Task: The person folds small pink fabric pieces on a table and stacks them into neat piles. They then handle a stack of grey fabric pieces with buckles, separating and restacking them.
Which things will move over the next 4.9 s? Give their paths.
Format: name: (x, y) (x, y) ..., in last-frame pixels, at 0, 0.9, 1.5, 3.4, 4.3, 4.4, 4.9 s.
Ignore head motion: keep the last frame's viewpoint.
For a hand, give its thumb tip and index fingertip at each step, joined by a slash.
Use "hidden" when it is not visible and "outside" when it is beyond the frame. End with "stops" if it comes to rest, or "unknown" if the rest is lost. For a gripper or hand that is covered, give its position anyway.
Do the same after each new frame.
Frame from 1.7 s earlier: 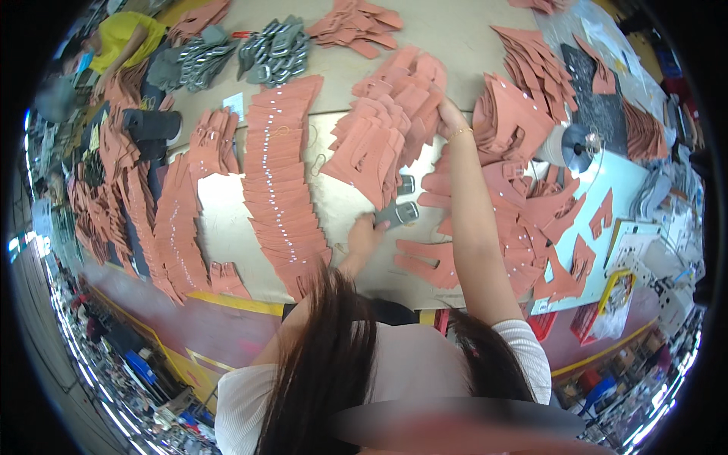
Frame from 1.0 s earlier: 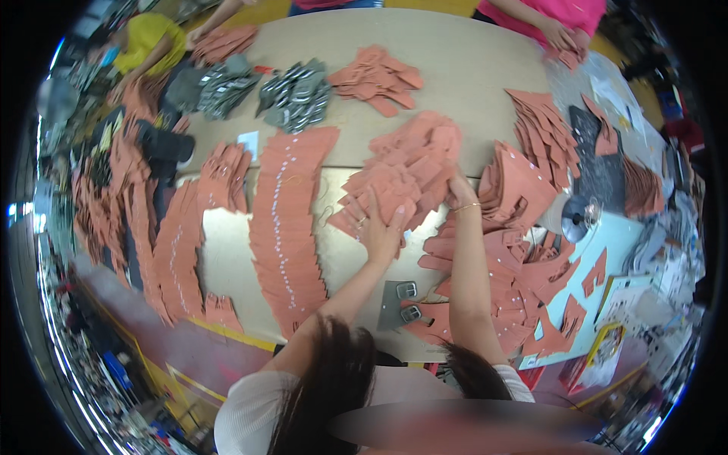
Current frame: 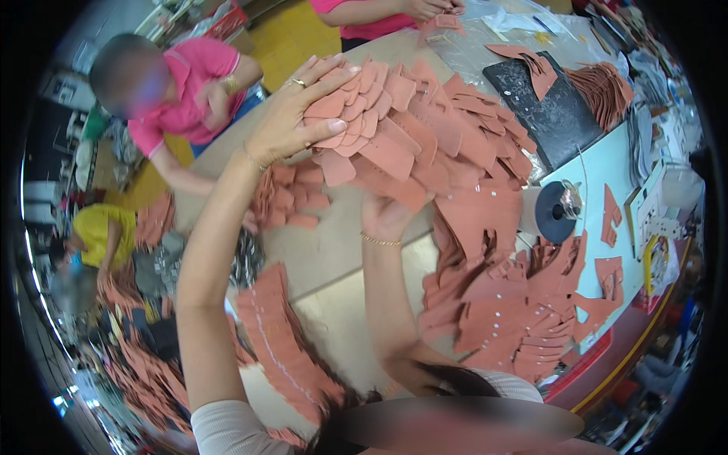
stack of pink fabric pieces: (400, 131) (388, 174) stops
stack of grey buckled pieces: (245, 256) (245, 256) (244, 243) (198, 304) (314, 447) (302, 447) (269, 401)
left hand: (342, 131)/(351, 75) (298, 226)/(276, 202) (208, 248)/(211, 247) (181, 314)/(192, 294) outside/(323, 440) outside/(309, 440) (288, 403)/(293, 393)
right hand: (430, 182)/(419, 151) (361, 254)/(356, 248) (251, 225)/(268, 223) (205, 295)/(207, 258) (306, 439)/(301, 414) (292, 437)/(289, 413) (282, 404)/(283, 395)

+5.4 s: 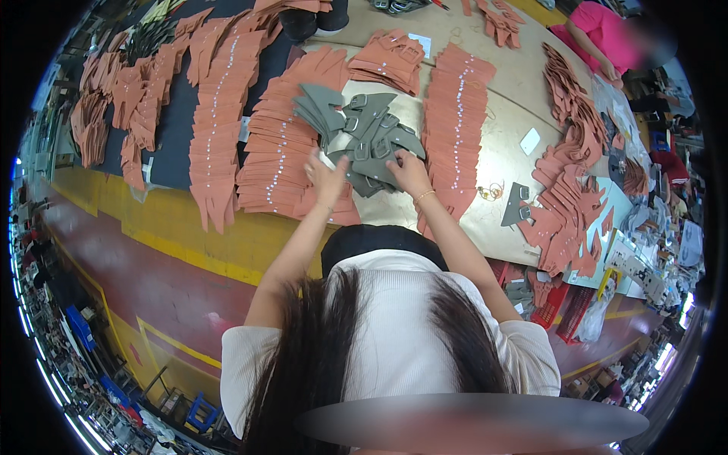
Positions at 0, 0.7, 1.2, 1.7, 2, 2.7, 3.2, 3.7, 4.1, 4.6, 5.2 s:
stack of grey buckled pieces: (366, 139) (389, 144) (389, 144) (389, 144) (389, 144) (389, 144) (389, 144) (389, 144) (389, 144) (385, 146) (370, 154)
small bunch of grey buckled pieces: (320, 111) (358, 62) (464, 171) (456, 158) (455, 161) (467, 159) (457, 173) (458, 170) (459, 178) stops
grey fabric piece with two buckles: hidden hidden hidden hidden hidden hidden hidden hidden (362, 112) (380, 81) (468, 149)
left hand: (344, 158)/(313, 148) (356, 80)/(348, 71) (445, 175)/(455, 155) (430, 145)/(425, 140) (425, 146)/(423, 143) (436, 156)/(429, 161) (385, 160)/(384, 161) (348, 152)/(347, 151) (340, 140)/(339, 144) (352, 138)/(350, 144) (343, 119)/(338, 124)
right hand: (386, 163)/(394, 156) (459, 194)/(456, 195) (485, 178)/(484, 179) (461, 162)/(462, 169) (464, 161)/(467, 164) (471, 155)/(477, 153) (461, 172)/(468, 169) (466, 168)/(476, 161) (423, 116)/(424, 110) (385, 83)/(391, 84) (477, 165)/(480, 166)

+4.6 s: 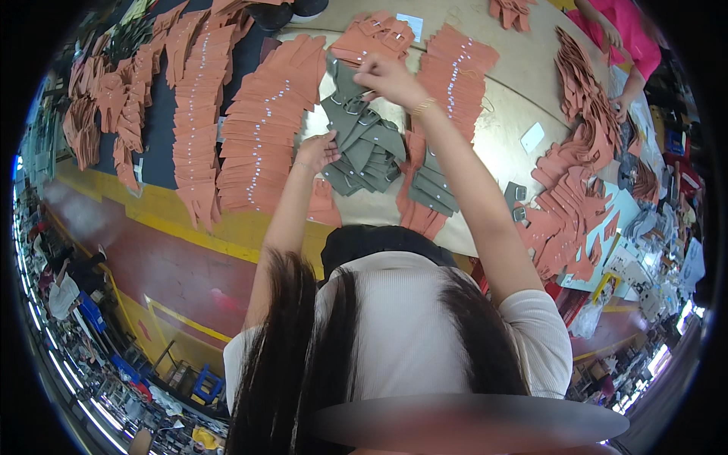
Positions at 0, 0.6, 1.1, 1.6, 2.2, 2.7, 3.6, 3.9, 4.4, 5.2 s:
grey fabric piece with two buckles: (347, 83) (446, 150) (450, 162) stops
grey fabric piece with two buckles: hidden (337, 112) (389, 89) (445, 138) (454, 149) stops
grey fabric piece with two buckles: hidden hidden hidden (347, 117) (372, 91) (445, 119) (455, 137) stops
grey fabric piece with two buckles: hidden hidden hidden hidden hidden (369, 129) (421, 96) (452, 113) (452, 119) (454, 125)
grey fabric piece with two buckles: hidden hidden hidden hidden hidden hidden hidden (351, 135) (355, 135) (456, 101)
left hand: (334, 132)/(333, 136) (326, 109)/(322, 114) (372, 89)/(369, 86) (338, 112)/(328, 116) (370, 84)/(358, 78) (351, 111)/(341, 116) (400, 86)/(401, 75) (347, 113)/(333, 101) (337, 127)/(331, 124) (351, 109)/(348, 108)
right hand: (360, 79)/(367, 78) (469, 162)/(474, 163) (421, 105)/(408, 105) (460, 139)/(458, 136) (433, 125)/(432, 125) (466, 121)/(466, 115) (438, 105)/(423, 102) (465, 104)/(464, 98) (465, 115)/(477, 105) (463, 93)/(462, 82)

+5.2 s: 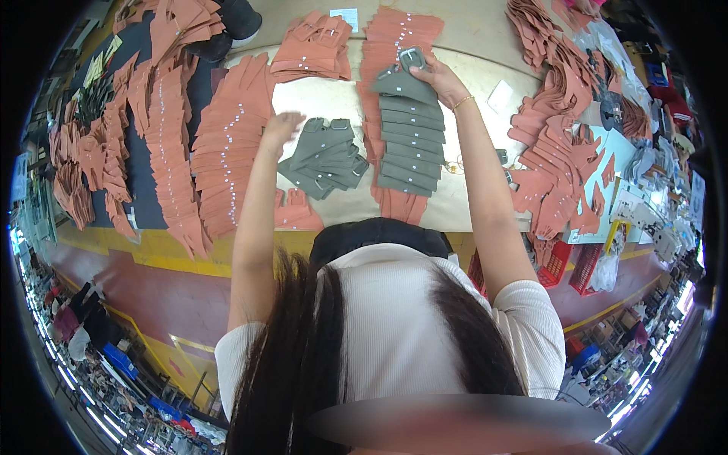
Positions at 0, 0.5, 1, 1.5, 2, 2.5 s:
left hand: (305, 115)/(303, 115) (306, 139)/(301, 135) (312, 132)/(309, 135) (310, 149)/(294, 146) (301, 164)/(299, 152) (303, 167)/(303, 156)
right hand: (409, 70)/(407, 59) (410, 75)/(421, 63) (346, 141)/(356, 130) (359, 180)/(359, 183) (352, 173)/(350, 172) (350, 174)/(357, 172)

